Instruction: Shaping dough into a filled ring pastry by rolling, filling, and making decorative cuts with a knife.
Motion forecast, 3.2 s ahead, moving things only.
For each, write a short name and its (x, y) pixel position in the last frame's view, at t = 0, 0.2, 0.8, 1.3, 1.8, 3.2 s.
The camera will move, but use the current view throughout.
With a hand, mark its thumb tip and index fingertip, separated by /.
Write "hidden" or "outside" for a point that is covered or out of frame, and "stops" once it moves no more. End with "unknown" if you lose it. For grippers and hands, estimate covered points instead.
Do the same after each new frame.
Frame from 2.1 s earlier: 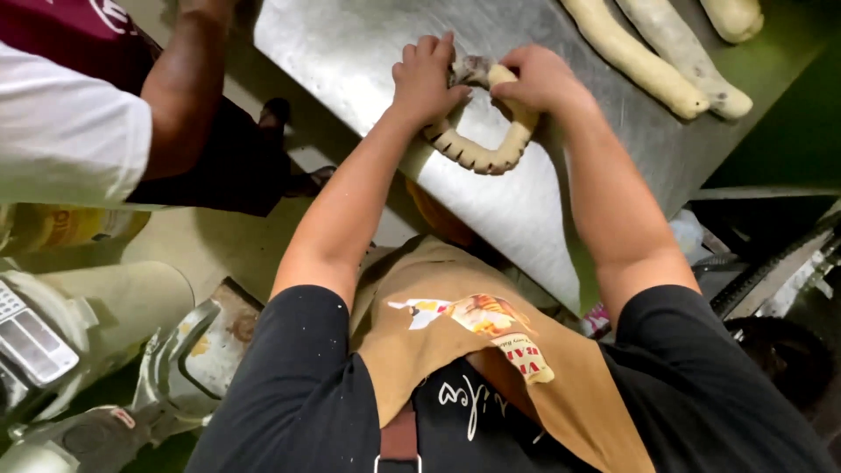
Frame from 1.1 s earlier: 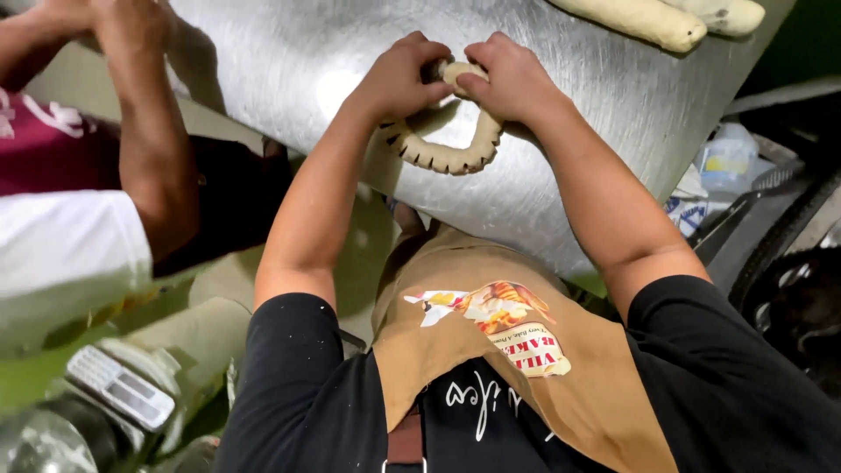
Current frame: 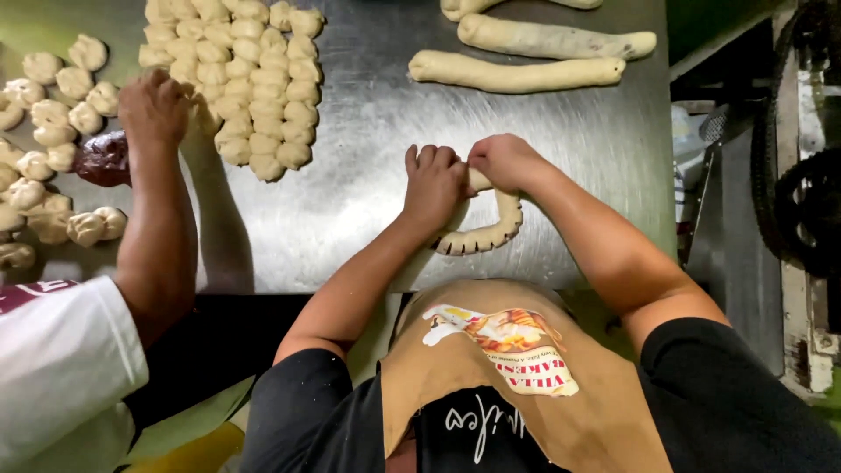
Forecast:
left hand: (473, 193)/(459, 173) (475, 200)/(463, 176) (464, 191)/(461, 171) (463, 193)/(456, 180) (472, 177)/(466, 176) (461, 205)/(429, 172)
right hand: (471, 162)/(470, 163) (470, 178)/(476, 173) (475, 190)/(481, 170) (473, 179)/(478, 170) (478, 184)/(480, 161) (480, 194)/(483, 171)

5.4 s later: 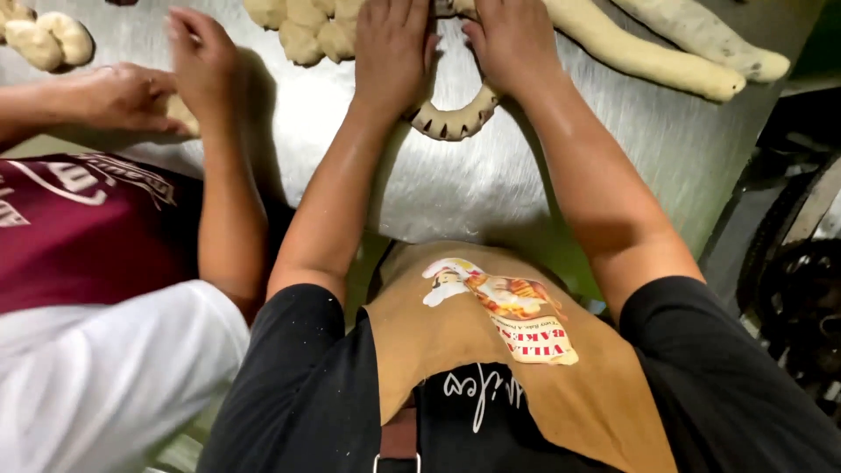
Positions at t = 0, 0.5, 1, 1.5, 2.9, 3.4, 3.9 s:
slashed dough ring: (453, 76) (490, 66) (572, 177) stops
long filled dough log: (633, 55) (633, 55) (626, 54) (602, 85) (566, 169) (541, 199) (539, 200)
left hand: (436, 40)/outside (508, 138)/(487, 92) (583, 45)/outside unknown

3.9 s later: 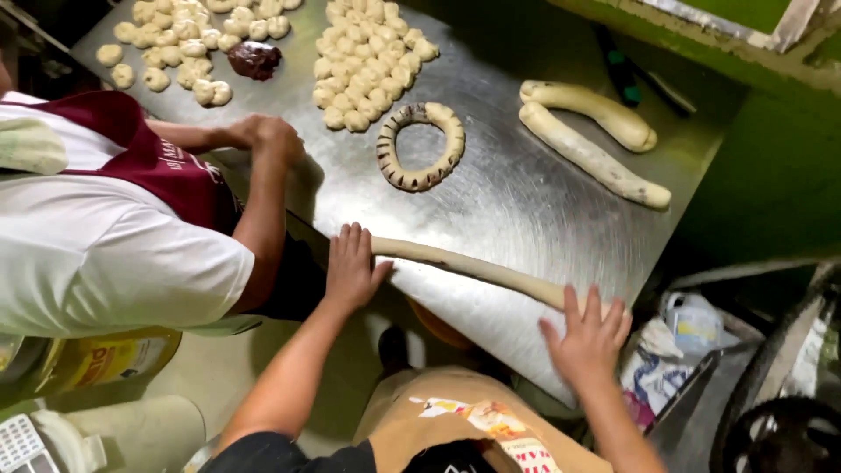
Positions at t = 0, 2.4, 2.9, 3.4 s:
long filled dough log: (473, 268) (454, 266) (439, 259) (460, 242)
teal and black utility knife: (619, 68) (617, 175) (490, 222) hidden
left hand: (390, 257)/(365, 225) (345, 229)/(334, 224) (390, 276)/(386, 237) (420, 218)/(399, 176)
right hand: (544, 316)/(572, 281) (622, 157)/(618, 154) (510, 268)/(522, 247) unknown

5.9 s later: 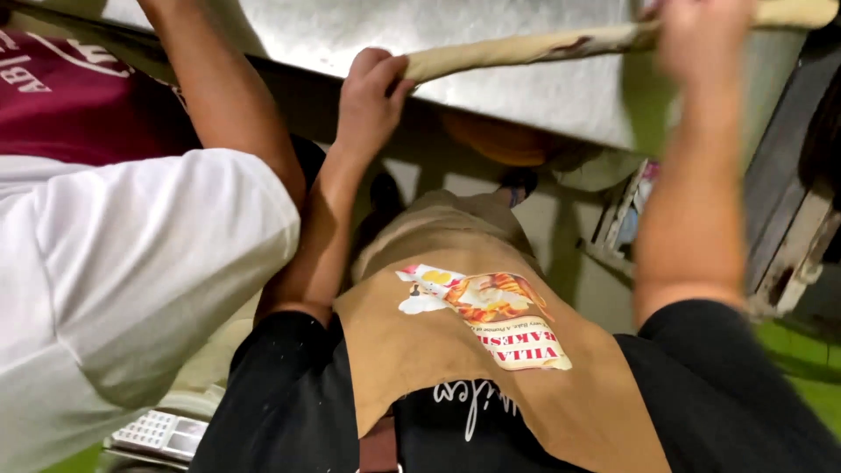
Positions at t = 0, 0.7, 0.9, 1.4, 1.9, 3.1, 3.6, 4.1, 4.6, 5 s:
long filled dough log: (578, 45) (514, 48) (515, 48) (503, 46) (493, 51) (451, 71) (474, 58) (490, 55) (523, 58) (508, 54)
teal and black utility knife: hidden (448, 153) (450, 157) (464, 141) (444, 133) (456, 123) (448, 105) (483, 88) (505, 112) (546, 99)
left hand: (410, 80)/(404, 62) (399, 76)/(399, 56) (401, 75)/(399, 52) (412, 73)/(410, 38) (417, 72)/(409, 65) (414, 75)/(400, 79) (427, 66)/(424, 63) (431, 65)/(429, 55) stops
right hand: outside/(656, 4) (447, 166)/(449, 149) (450, 172)/(454, 171) (463, 177)/(472, 126) (450, 168)/(452, 118) (463, 170)/(467, 119) (462, 174)/(458, 116) (487, 158)/(489, 105) (516, 157)/(521, 107) (547, 155)/(553, 100)

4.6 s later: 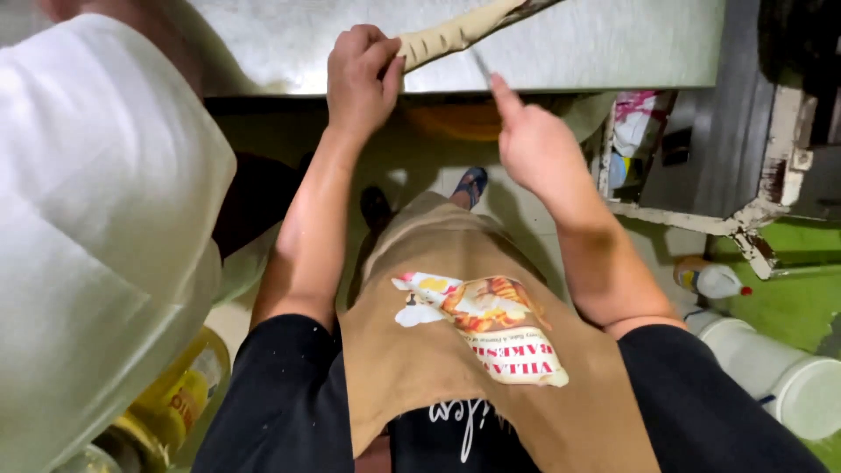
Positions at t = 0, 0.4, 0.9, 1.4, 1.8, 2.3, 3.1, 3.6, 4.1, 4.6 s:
long filled dough log: (480, 22) (464, 23) (526, 4) (526, 4) (526, 4) (526, 4) (526, 4) (526, 4) outside outside
teal and black utility knife: (485, 72) (525, 47) (568, 33) (601, 24) outside outside outside outside outside outside
left hand: (398, 48)/(396, 35) (403, 53)/(400, 37) (365, 8)/outside (356, 1)/outside (365, 7)/outside (364, 1)/outside outside outside outside (520, 70)/(499, 59)
right hand: (508, 114)/(498, 63) (537, 103)/(528, 48) (576, 91)/(567, 32) (620, 79)/(601, 21) (652, 65)/(643, 9) (695, 39)/outside (746, 8)/outside (769, 4)/outside (802, 9)/outside outside

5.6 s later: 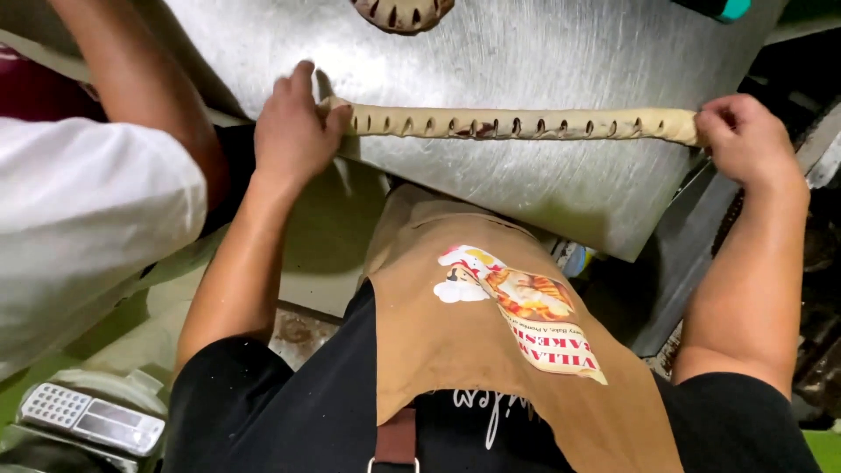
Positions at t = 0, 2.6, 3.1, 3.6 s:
long filled dough log: (513, 125) hidden hidden outside

